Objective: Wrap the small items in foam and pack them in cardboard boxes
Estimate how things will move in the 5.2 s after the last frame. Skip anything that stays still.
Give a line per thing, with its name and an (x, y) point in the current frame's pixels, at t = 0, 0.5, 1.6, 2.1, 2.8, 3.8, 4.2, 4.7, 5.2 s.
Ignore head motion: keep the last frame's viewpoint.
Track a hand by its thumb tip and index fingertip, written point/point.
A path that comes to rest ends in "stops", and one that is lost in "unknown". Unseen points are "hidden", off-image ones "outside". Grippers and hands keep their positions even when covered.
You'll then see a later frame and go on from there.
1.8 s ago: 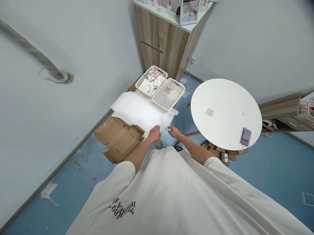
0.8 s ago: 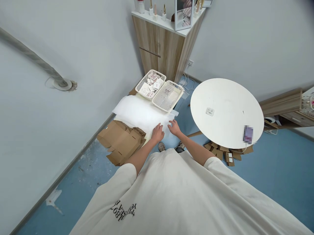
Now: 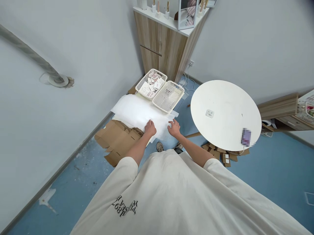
white foam sheet: (146, 117) (148, 119) (203, 127) (218, 123) (220, 122) (222, 119) stops
small clear plastic case: (210, 114) (210, 114) (210, 114) (210, 114) (210, 114) (210, 114) (210, 113) (221, 122) (220, 122)
left hand: (155, 128)/(153, 121) (161, 133)/(162, 123) (198, 127)/(200, 124) (210, 126)/(210, 125) (217, 129)/(217, 126) (211, 116)/(214, 113) (210, 115)/(213, 112) (222, 123)/(227, 121) (219, 122)/(224, 122)
right hand: (169, 126)/(169, 123) (163, 121)/(163, 120) (215, 124)/(213, 123) (232, 121)/(229, 120) (227, 129)/(225, 126) (225, 131)/(223, 128) (223, 133)/(221, 129) stops

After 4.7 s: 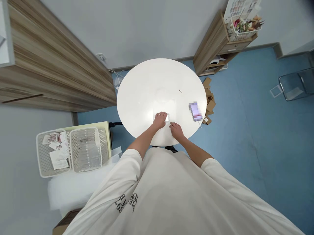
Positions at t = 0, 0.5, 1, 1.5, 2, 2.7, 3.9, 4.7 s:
left hand: (164, 123)/(168, 116) (162, 122)/(167, 117) (165, 128)/(165, 123) (162, 121)/(166, 116) (163, 128)/(169, 120) (162, 127)/(166, 118) (157, 123)/(154, 122) (164, 121)/(167, 120)
right hand: (173, 130)/(169, 128) (173, 128)/(169, 128) (173, 123)/(172, 123) (172, 119)/(172, 119) (172, 120)/(177, 117) (169, 121)/(169, 120) (167, 122)/(166, 119) (170, 123)/(167, 118)

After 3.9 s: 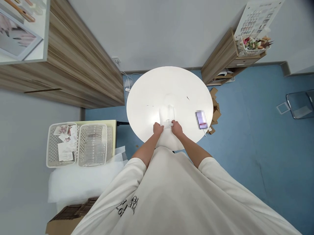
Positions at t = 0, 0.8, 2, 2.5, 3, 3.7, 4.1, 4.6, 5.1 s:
white foam sheet: (167, 117) (170, 116) (166, 127) (165, 124) (164, 125) (141, 120) stops
left hand: (163, 126)/(160, 125) (170, 126)/(173, 125) (167, 140)/(167, 135) (163, 135)/(162, 128) (162, 139)/(165, 129) (139, 134)/(141, 123) (140, 136)/(141, 124) (150, 151)/(150, 138) (151, 166)/(146, 156)
right hand: (173, 126)/(172, 123) (176, 128)/(173, 123) (172, 139)/(170, 137) (168, 125)/(167, 122) (166, 131)/(167, 127) (147, 129)/(143, 121) (151, 135)/(148, 125) (164, 146)/(161, 137) (161, 157)/(157, 150)

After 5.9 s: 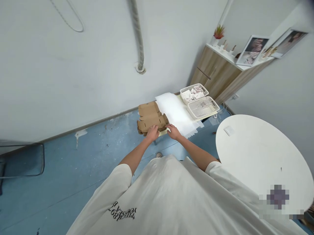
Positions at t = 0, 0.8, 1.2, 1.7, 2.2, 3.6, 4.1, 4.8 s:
brown cardboard mailer box: (151, 117) (151, 117) (150, 111) (158, 107) (211, 108) (251, 152) stops
left hand: (158, 131)/(159, 127) (145, 131)/(147, 130) (145, 127)/(150, 124) (153, 114)/(157, 110) (205, 118)/(212, 112) (236, 150)/(241, 152) (236, 151)/(238, 152) (240, 156)/(247, 155)
right hand: (168, 131)/(165, 127) (159, 127)/(158, 126) (158, 125)/(157, 121) (168, 111)/(165, 106) (222, 119)/(221, 110) (246, 165)/(247, 160) (246, 165)/(245, 163) (265, 164)/(262, 161)

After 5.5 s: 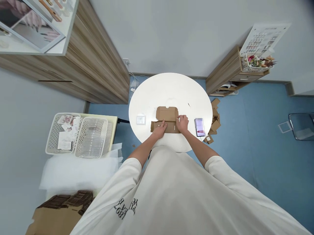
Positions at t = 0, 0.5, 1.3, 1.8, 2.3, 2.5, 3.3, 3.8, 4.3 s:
left hand: (163, 133)/(167, 125) (161, 134)/(166, 125) (155, 131)/(154, 123) (157, 131)/(157, 127) (161, 132)/(160, 124) (161, 134)/(162, 128) (158, 134)/(160, 132) (160, 133)/(164, 125) (160, 134)/(164, 125)
right hand: (177, 119)/(177, 118) (170, 132)/(172, 121) (170, 132)/(172, 121) (170, 133)/(172, 121) (170, 133)/(172, 121) (170, 133)/(172, 122) (170, 134)/(172, 121) (170, 133)/(172, 122) (179, 137)/(184, 127)

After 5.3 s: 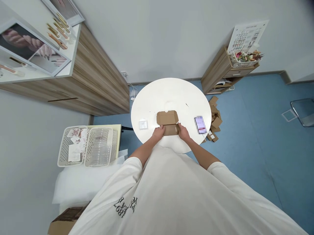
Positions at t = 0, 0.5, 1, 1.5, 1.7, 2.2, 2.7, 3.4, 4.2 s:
white foam sheet: (143, 125) (143, 125) (143, 125) (143, 125) (143, 125) (143, 125) (143, 125) (152, 121) (170, 130)
left hand: (162, 136)/(165, 128) (162, 136)/(165, 128) (161, 136)/(165, 129) (162, 137)/(165, 129) (162, 137)/(165, 130) (161, 134)/(163, 128) (143, 125)/(138, 124) (150, 123)/(150, 121) (165, 129)/(168, 126)
right hand: (180, 132)/(179, 122) (176, 129)/(176, 129) (176, 130)/(177, 131) (177, 131)/(177, 129) (174, 134)/(174, 127) (174, 135)/(172, 125) (174, 135)/(171, 125) stops

